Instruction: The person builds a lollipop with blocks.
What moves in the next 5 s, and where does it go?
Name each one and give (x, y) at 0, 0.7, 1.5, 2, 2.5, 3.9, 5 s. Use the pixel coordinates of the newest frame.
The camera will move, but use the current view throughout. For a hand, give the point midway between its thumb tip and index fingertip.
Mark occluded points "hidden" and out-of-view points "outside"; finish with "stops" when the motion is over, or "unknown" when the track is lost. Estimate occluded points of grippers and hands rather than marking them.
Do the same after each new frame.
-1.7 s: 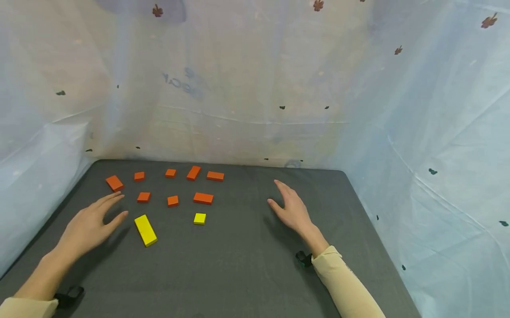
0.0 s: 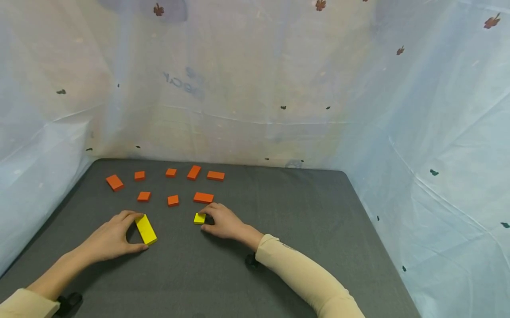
long yellow block: (146, 230) (146, 230) (194, 218) (226, 227) (237, 247) stops
small yellow square block: (199, 218) (200, 218) (223, 202) (244, 208) (246, 215) (240, 223) (238, 227)
left hand: (141, 234) (142, 234) (189, 220) (222, 228) (235, 248) (234, 258) (234, 258)
right hand: (196, 222) (197, 220) (221, 204) (241, 209) (244, 216) (239, 223) (236, 227)

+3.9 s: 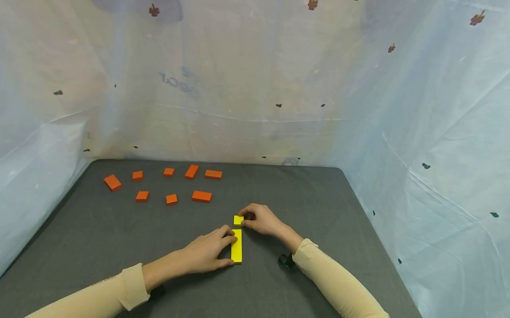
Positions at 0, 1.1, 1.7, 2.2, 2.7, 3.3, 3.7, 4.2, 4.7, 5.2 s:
orange rectangular block: (202, 196) (202, 196) (202, 196) (202, 196) (202, 196) (202, 197) (203, 197) (210, 195) (228, 203) (238, 211)
left hand: (232, 255) (232, 254) (232, 254) (226, 236) (204, 199) (197, 197) (197, 197) (205, 196) (223, 205) (232, 213)
right hand: (236, 220) (234, 224) (234, 224) (237, 222) (235, 234) (234, 241) stops

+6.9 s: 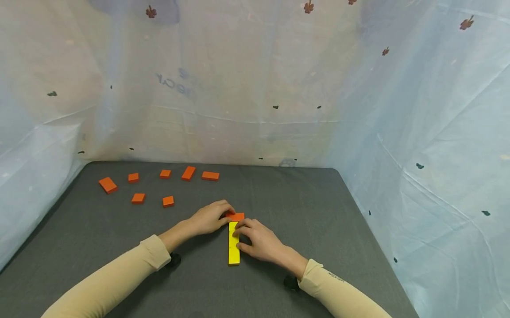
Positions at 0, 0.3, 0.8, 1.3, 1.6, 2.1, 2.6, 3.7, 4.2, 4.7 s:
small orange square block: (168, 201) (168, 201) (168, 201) (168, 201) (168, 201) (169, 200) (188, 198) (227, 206) stops
left hand: (229, 219) (224, 213) (192, 196) (170, 201) (170, 202) (171, 201) (188, 199) (228, 207) stops
right hand: (231, 242) (235, 229) (231, 231) (231, 232) stops

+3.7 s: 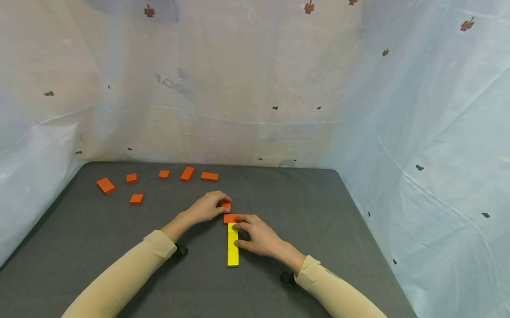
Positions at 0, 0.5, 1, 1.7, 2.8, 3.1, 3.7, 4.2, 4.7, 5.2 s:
small orange square block: (136, 199) (136, 199) (136, 199) (136, 199) (136, 199) (136, 199) (136, 199) (138, 199) (146, 197) (179, 191)
left hand: (227, 208) (227, 207) (225, 208) (226, 210) (185, 185) (158, 183) (133, 198) (134, 200) (144, 197) (177, 192)

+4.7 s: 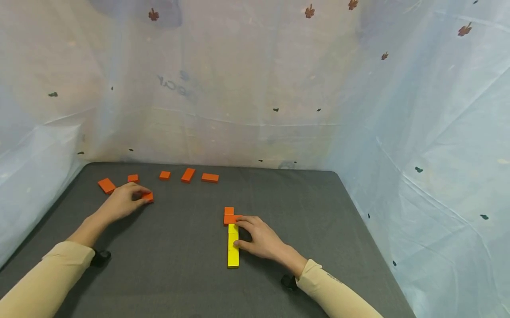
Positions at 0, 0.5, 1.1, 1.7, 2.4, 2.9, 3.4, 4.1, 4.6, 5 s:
small orange square block: (147, 197) (181, 192) (216, 190) (239, 199) (239, 207) stops
left hand: (145, 198) (179, 192) (214, 191) (237, 201) (238, 208) (236, 208) (237, 209) (236, 210) (234, 207) (214, 184)

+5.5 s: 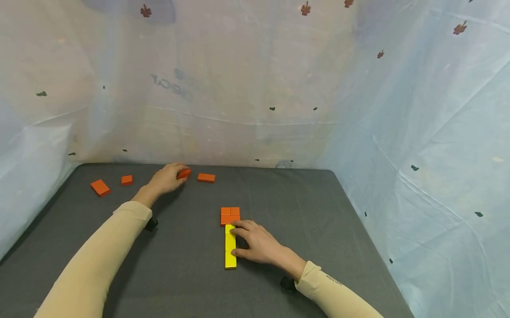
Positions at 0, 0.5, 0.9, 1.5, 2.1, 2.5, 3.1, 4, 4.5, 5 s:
orange rectangular block: (184, 176) (185, 175) (185, 176) (191, 180) (206, 195) (212, 203) (216, 206) stops
left hand: (184, 174) (181, 175) (182, 177) (189, 182) (203, 199) (210, 207) (214, 211) (215, 212) (215, 212) (210, 194)

